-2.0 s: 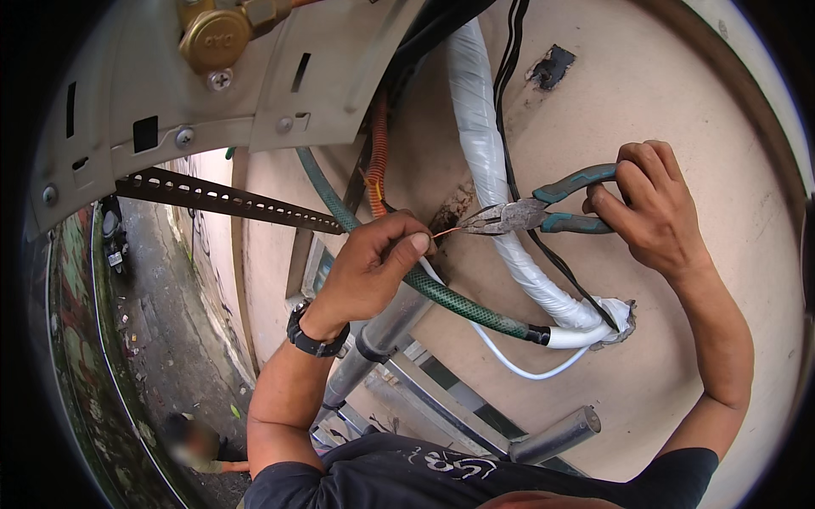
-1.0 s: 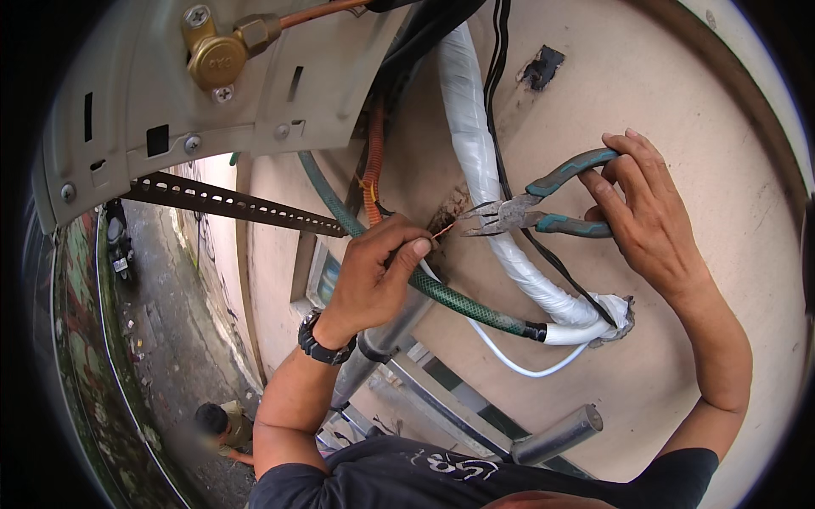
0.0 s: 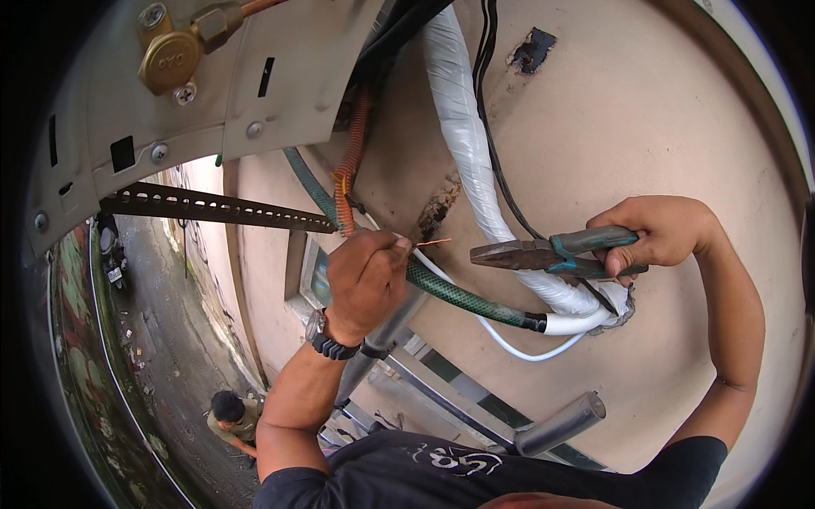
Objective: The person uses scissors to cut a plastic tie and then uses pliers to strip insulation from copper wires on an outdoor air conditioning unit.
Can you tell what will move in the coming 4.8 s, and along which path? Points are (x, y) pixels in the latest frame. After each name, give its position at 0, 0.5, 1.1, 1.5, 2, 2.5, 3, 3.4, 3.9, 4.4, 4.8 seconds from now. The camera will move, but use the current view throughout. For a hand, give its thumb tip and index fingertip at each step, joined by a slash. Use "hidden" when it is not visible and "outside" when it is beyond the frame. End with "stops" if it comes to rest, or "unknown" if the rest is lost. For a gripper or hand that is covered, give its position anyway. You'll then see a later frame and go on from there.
green-handled pliers: (550, 255) (541, 202) (525, 199) (523, 204) (533, 232) (530, 235) (505, 202) (521, 205) (517, 178) stops
white cable with copper wire ends: (484, 322) (477, 322) (472, 321) (470, 321) (478, 322) (475, 322) (452, 281) (455, 279) (460, 279) stops
left hand: (409, 244)/(403, 248) (419, 238)/(416, 233) (422, 238)/(419, 240) (423, 240)/(422, 237) (414, 247)/(411, 250) (411, 242)/(403, 233) (339, 217)/(341, 205) (327, 206)/(340, 201) (339, 204)/(352, 199) (349, 196)/(362, 188) (354, 197)/(364, 188)
right hand: (599, 280)/(609, 268) (604, 213)/(613, 202) (592, 190)/(599, 181) (592, 185)/(602, 178) (584, 263)/(602, 247) (580, 267)/(612, 249) (563, 232)/(582, 223) (577, 235)/(598, 225) (572, 216)/(593, 208) (567, 214)/(582, 205) (574, 208)/(580, 200)

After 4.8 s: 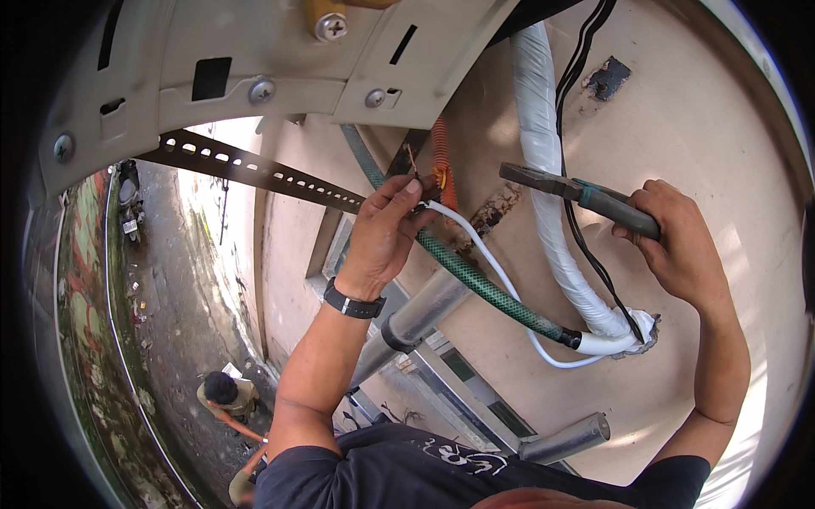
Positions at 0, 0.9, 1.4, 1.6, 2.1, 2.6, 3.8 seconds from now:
green-handled pliers: (576, 190) (566, 180) (561, 173) (561, 173) (543, 160) (518, 138) (507, 139)
left hand: (410, 186)/(421, 179) (423, 188)/(430, 177) (427, 186)/(432, 176) (427, 186)/(430, 176) (432, 188)/(434, 178) (443, 187)/(443, 178) (447, 192)/(447, 184)
right hand: (624, 234)/(631, 227) (618, 220)/(632, 196) (626, 197)/(635, 175) (622, 197)/(634, 174) (621, 172)/(625, 147) (600, 122)/(582, 93) (583, 109)/(567, 92)

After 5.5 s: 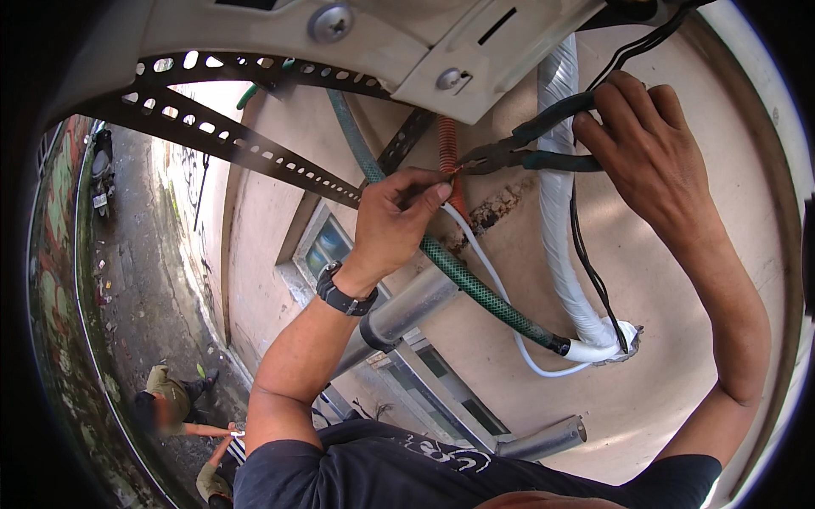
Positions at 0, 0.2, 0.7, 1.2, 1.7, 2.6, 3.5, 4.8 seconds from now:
green-handled pliers: (522, 148) (525, 154) (524, 157) (531, 161) (531, 169) (545, 180) (529, 162) (539, 159)
left hand: (446, 191)/(444, 181) (445, 188)/(444, 182) (438, 176)/(433, 151) (442, 173)/(452, 162) (451, 181)/(436, 145) (442, 181)/(436, 164) (438, 180)/(430, 154) (434, 181)/(432, 157)
right hand: (593, 135)/(593, 122) (589, 147)/(598, 135) (591, 157)/(601, 144) (601, 163)/(610, 152) (610, 174)/(606, 165) (579, 200)/(610, 215) (600, 145)/(604, 130) (584, 182)/(619, 189)

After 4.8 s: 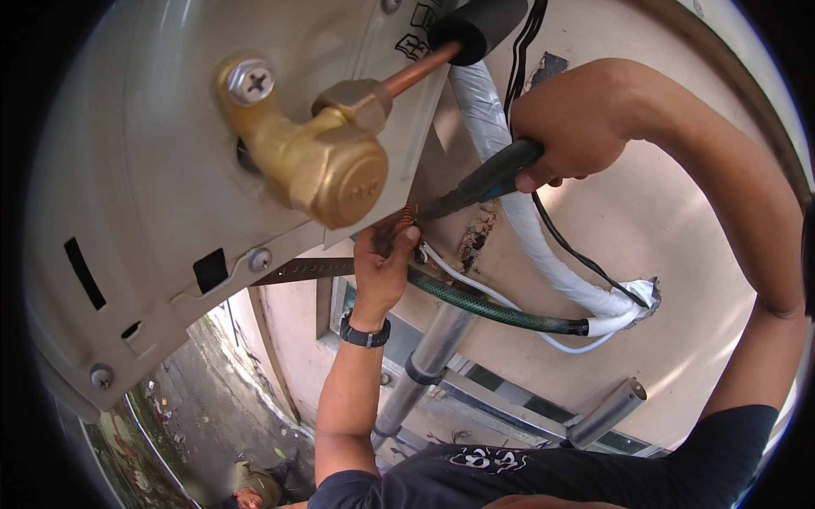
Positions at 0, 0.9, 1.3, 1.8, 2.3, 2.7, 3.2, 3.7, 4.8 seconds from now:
green-handled pliers: (484, 185) (462, 176) (460, 183) (462, 184) (465, 186) (474, 197) (482, 203) (464, 198) (465, 192)
right hand: (531, 186)/(568, 174) (528, 133)/(515, 116) (520, 140)/(513, 125) (521, 144)/(516, 133) (523, 158)/(521, 142) (533, 187)/(539, 174) (552, 200)/(568, 174) (539, 149)/(515, 132) (530, 152)/(523, 138)

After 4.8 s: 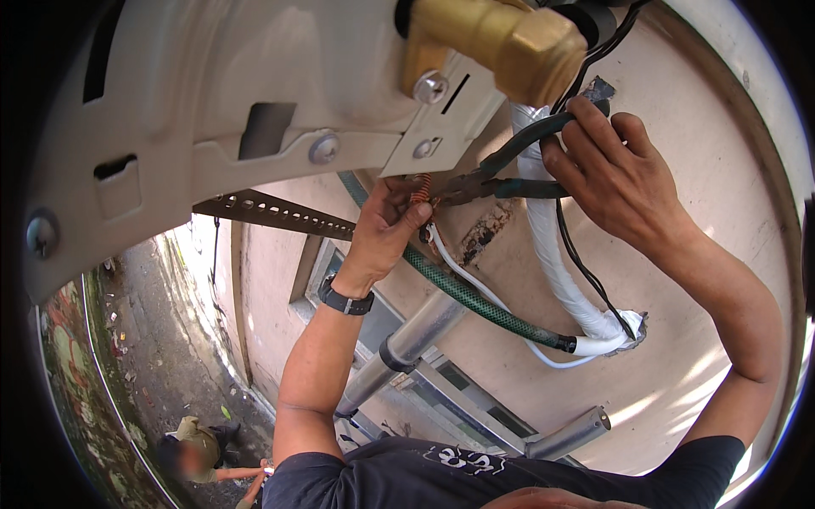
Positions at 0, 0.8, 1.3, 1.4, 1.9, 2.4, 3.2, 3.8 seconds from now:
green-handled pliers: (494, 182) (507, 200) (529, 177) (520, 176) (495, 171) (498, 170) (503, 172) (510, 185)
right hand: (566, 161)/(564, 145) (573, 229)/(585, 225) (615, 163)/(610, 151) (603, 145)/(591, 125) (572, 140)/(554, 118) (569, 140)/(557, 121) (572, 156)/(573, 147) (583, 181)/(584, 173)

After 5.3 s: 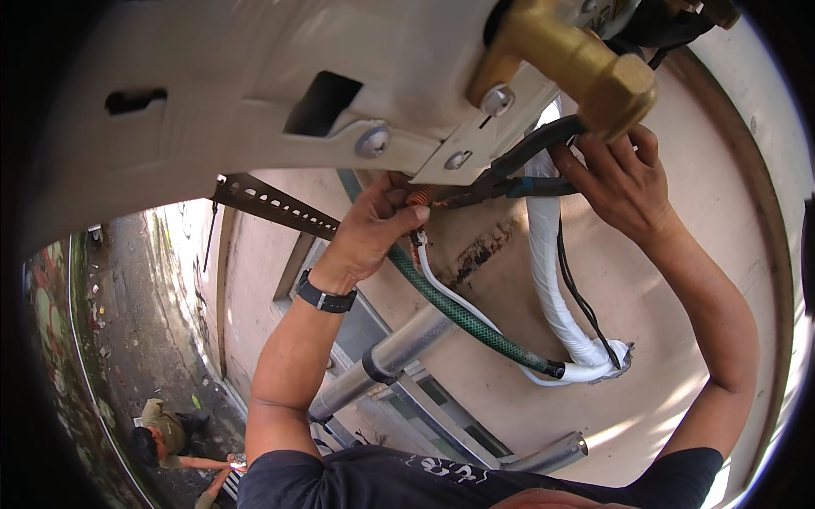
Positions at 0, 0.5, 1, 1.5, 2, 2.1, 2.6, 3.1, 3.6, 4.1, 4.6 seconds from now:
green-handled pliers: (503, 182) (510, 192) (529, 223) (554, 201) (545, 213) (535, 198) (518, 198) (510, 204) (514, 211) (525, 222) (528, 201)
left hand: (426, 211)/(425, 174) (426, 214)/(422, 177) (436, 218)/(425, 190) (428, 216)/(421, 185) (429, 215)/(423, 187) (431, 215)/(424, 189) (434, 215)/(426, 186) (436, 216)/(428, 190) (435, 217)/(427, 191) (439, 218)/(432, 195) (432, 217)/(426, 181)
right hand: (572, 158)/(558, 143) (574, 188)/(573, 176) (568, 242)/(579, 240) (594, 249)/(585, 265) (585, 276)/(624, 251) (585, 258)/(616, 237) (574, 238)/(599, 219) (574, 237)/(591, 218) (564, 258)/(590, 232) (560, 214)/(585, 253) (594, 230)/(612, 224)

